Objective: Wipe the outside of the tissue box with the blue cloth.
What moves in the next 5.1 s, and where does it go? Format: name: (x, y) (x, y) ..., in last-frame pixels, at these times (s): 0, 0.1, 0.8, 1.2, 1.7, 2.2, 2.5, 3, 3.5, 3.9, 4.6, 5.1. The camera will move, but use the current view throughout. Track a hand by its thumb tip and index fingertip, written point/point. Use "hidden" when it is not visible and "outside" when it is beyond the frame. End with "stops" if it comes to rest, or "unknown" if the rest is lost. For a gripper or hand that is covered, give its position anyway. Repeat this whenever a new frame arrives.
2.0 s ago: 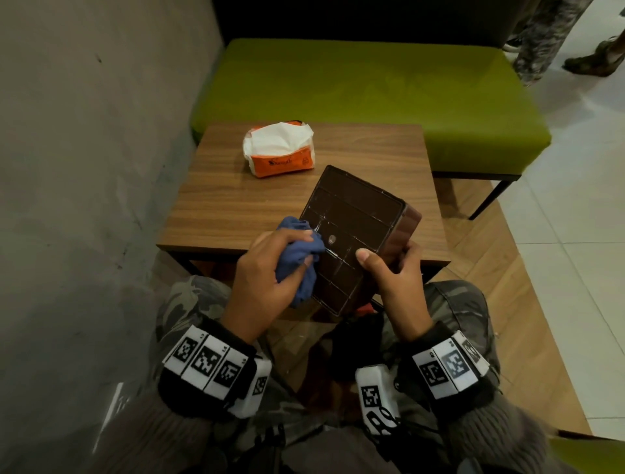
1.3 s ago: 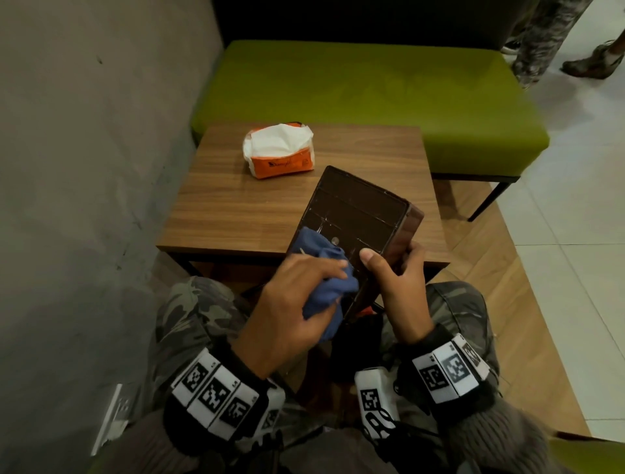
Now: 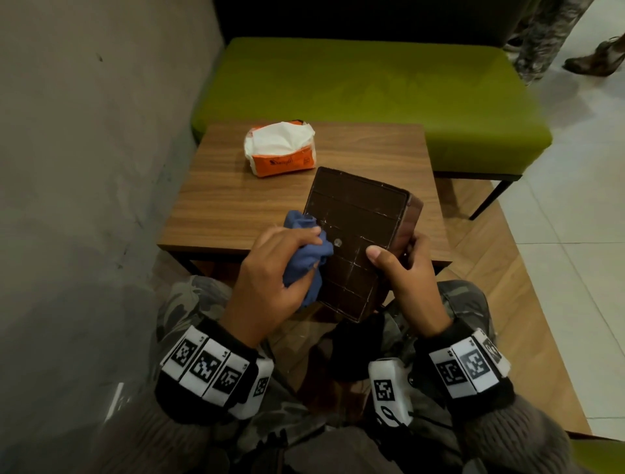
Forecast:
blue cloth: (307, 256) (307, 274) (257, 321) (253, 293) (249, 261) (316, 254) (303, 248) (292, 244) (300, 205) (322, 214) (307, 204) (351, 235)
brown tissue box: (363, 246) (368, 244) (349, 259) (353, 246) (357, 232) (353, 239) (349, 241) (351, 243) (352, 240) (354, 247) (359, 245) (360, 238)
brown tissue box lid: (352, 241) (357, 239) (346, 258) (349, 243) (352, 227) (341, 234) (336, 236) (337, 238) (334, 235) (336, 245) (339, 249) (356, 217)
left hand: (315, 264)/(317, 243) (316, 281)/(321, 260) (289, 268)/(302, 250) unknown
right hand: (372, 250)/(390, 226) (378, 246)/(396, 222) (378, 245)/(362, 231) (375, 256)/(370, 232) (388, 239)/(390, 232) (369, 240)/(388, 229) (359, 243)/(383, 233) (365, 247)/(385, 237) (359, 245)/(382, 230) (352, 251)/(379, 242) (370, 258)/(392, 236) (357, 243)/(345, 249)

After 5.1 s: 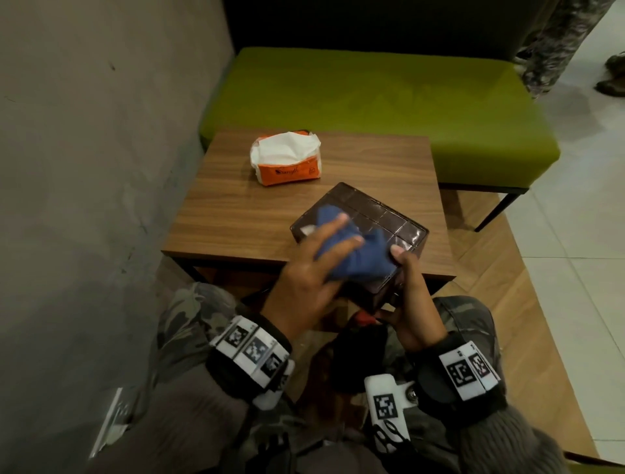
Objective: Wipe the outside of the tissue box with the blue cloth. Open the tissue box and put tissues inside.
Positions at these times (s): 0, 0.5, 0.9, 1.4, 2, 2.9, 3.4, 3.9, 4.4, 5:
blue cloth: (353, 249) (341, 249) (285, 229) (361, 232) (280, 279) (306, 214) (302, 252) (319, 235) (291, 193) (214, 153)
brown tissue box: (363, 252) (373, 233) (362, 246) (341, 266) (357, 246) (365, 213) (380, 217) stops
brown tissue box lid: (359, 231) (370, 214) (357, 239) (324, 262) (356, 230) (363, 184) (338, 172) stops
left hand: (344, 269)/(358, 232) (342, 247)/(328, 245) (280, 209)/(276, 209) (351, 252)/(366, 229) (301, 238)/(294, 218) (317, 213)/(294, 189) (303, 214)/(319, 209) (328, 188)/(327, 181) (252, 181)/(255, 174) (192, 171)/(191, 162)
right hand: (359, 257)/(348, 262) (387, 233)/(375, 239) (382, 264)/(393, 250) (344, 276)/(370, 256) (395, 222)/(385, 227) (340, 208)/(346, 191) (337, 217)/(334, 216) (339, 175)/(338, 183) (346, 162)/(347, 166) (287, 178)/(284, 171)

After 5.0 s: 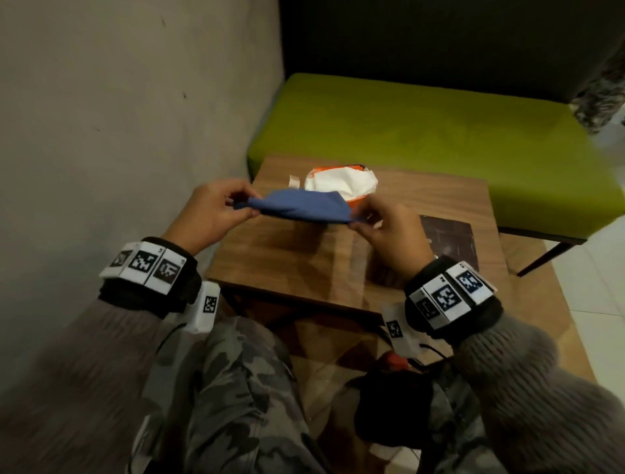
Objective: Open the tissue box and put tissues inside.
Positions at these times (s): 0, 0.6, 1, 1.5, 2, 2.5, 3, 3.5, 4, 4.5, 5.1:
blue cloth: (298, 205) (301, 263) (311, 251) stops
brown tissue box: (437, 256) (437, 256) (421, 256) (413, 257) (415, 274) (420, 275) (432, 275) (428, 263) (435, 262) (437, 253) (432, 237)
brown tissue box lid: (441, 242) (441, 242) (426, 234) (444, 239) (445, 257) (437, 256) (452, 247) (432, 181) (431, 206) (423, 209) (423, 209)
stack of white tissues: hidden hidden hidden hidden hidden hidden hidden hidden hidden (365, 180) (354, 186)
left hand: (258, 211)/(261, 203) (274, 247)/(272, 219) (312, 286)/(315, 260) (398, 277)/(395, 207) (400, 293)/(404, 225) (392, 295)/(405, 224) (394, 272)/(403, 254) (397, 151)/(399, 146) (406, 179)/(409, 180) (365, 176)/(364, 175) (341, 206)/(342, 186)
right hand: (355, 225)/(353, 219) (346, 251)/(343, 230) (407, 263)/(429, 220) (421, 279)/(441, 213) (430, 296)/(431, 234) (431, 292)/(429, 232) (439, 271)/(446, 222) (423, 290)/(414, 290) (435, 295)/(425, 292) (438, 292)/(428, 284) (428, 275)/(417, 268)

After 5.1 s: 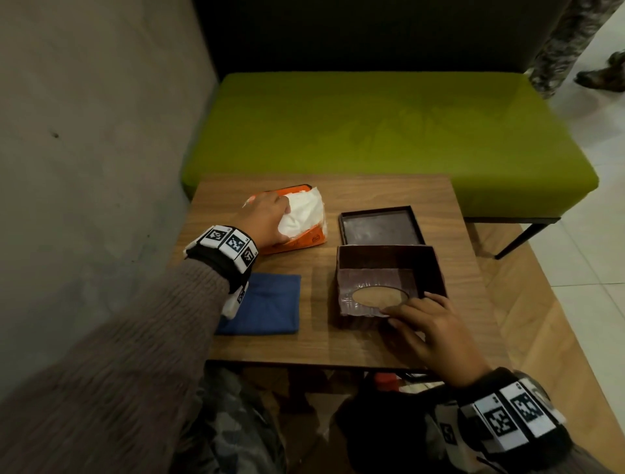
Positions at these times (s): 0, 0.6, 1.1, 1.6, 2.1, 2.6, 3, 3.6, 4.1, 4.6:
brown tissue box: (390, 284) (390, 285) (392, 289) (404, 301) stops
stack of white tissues: (300, 210) (300, 200) (272, 181) (363, 363) (379, 374) (363, 438) (373, 398) (401, 320) (395, 280) (392, 297)
left hand: (288, 237)/(286, 212) (285, 206)/(284, 203) (253, 172)/(256, 185) (320, 313)/(359, 322) (373, 349)/(352, 302) (369, 404)/(374, 351) (344, 365)/(353, 333) (356, 314)/(359, 280) (358, 263)/(358, 240) (371, 280)/(369, 262)
right hand: (394, 321)/(382, 311) (393, 322)/(381, 313) (396, 309)/(391, 281) (365, 331)/(352, 313) (382, 329)/(365, 305) (371, 398)/(364, 357) (384, 371)/(373, 335) (421, 311)/(412, 288) (419, 280)/(429, 258) (400, 291)/(415, 257)

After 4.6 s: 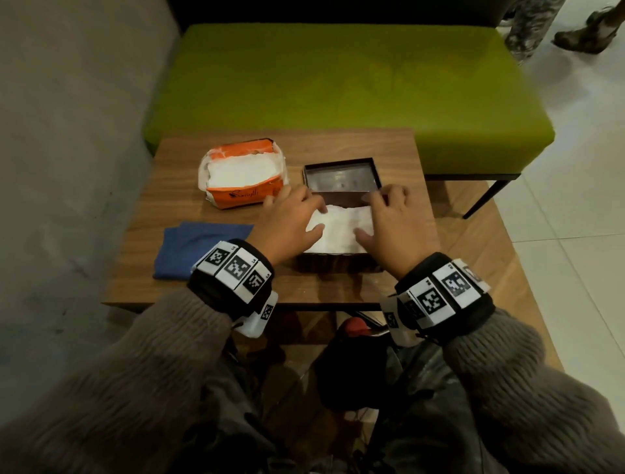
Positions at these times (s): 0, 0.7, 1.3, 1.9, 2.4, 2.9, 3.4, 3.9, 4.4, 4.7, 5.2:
stack of white tissues: (242, 170) (258, 172) (263, 168) (226, 119) (213, 119) (239, 142) (241, 143) (291, 236) (260, 257) (268, 252) (310, 269)
left hand: (325, 220)/(325, 205) (250, 196)/(252, 174) (245, 172)/(243, 173) (199, 114)/(203, 105) (199, 123)/(196, 108) (221, 153)/(230, 157) (240, 152)/(228, 153) (282, 231)/(260, 197) (255, 250)/(255, 232) (257, 241)/(259, 221) (319, 267)/(316, 244)
right hand: (352, 230)/(367, 199) (306, 275)/(319, 242) (308, 275)/(319, 241) (308, 276)/(318, 242) (308, 276)/(318, 241) (307, 275)/(318, 241) (308, 276)/(319, 241) (319, 248)/(327, 221) (311, 249)/(334, 247) (331, 224)/(331, 210) (294, 252)/(293, 240)

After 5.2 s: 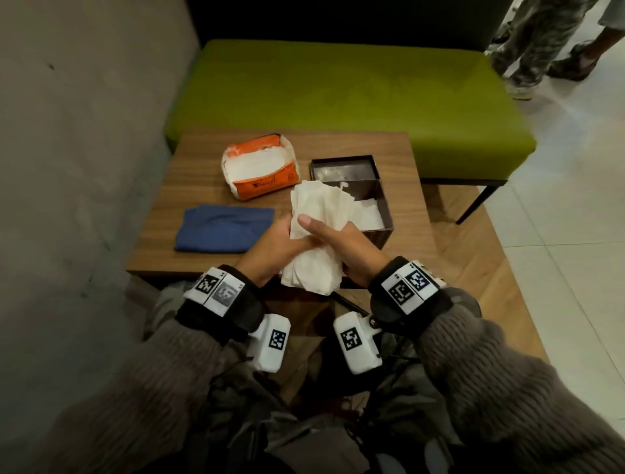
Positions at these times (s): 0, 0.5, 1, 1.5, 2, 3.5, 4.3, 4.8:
orange tissue pack: (260, 167) (260, 167) (260, 167) (260, 167) (260, 167) (260, 167) (255, 172) (220, 160)
stack of white tissues: (317, 236) (303, 249) (311, 228) (337, 192) (341, 211) (336, 215) stops
stack of white tissues: (258, 164) (258, 164) (258, 164) (258, 164) (258, 164) (272, 163) (263, 146) (266, 183)
left hand: (325, 230)/(323, 212) (307, 254)/(308, 235) (291, 214)/(303, 207) (306, 190)/(297, 171) (318, 203)/(311, 188) (265, 177)/(258, 165) (247, 145)/(258, 133) (255, 186)/(258, 174)
right hand: (305, 215)/(303, 211) (302, 235)/(314, 196) (319, 219)/(321, 198) (371, 185)/(364, 177) (376, 211)/(388, 190) (312, 256)/(321, 220) (313, 256)/(321, 219) (307, 240)/(326, 220)

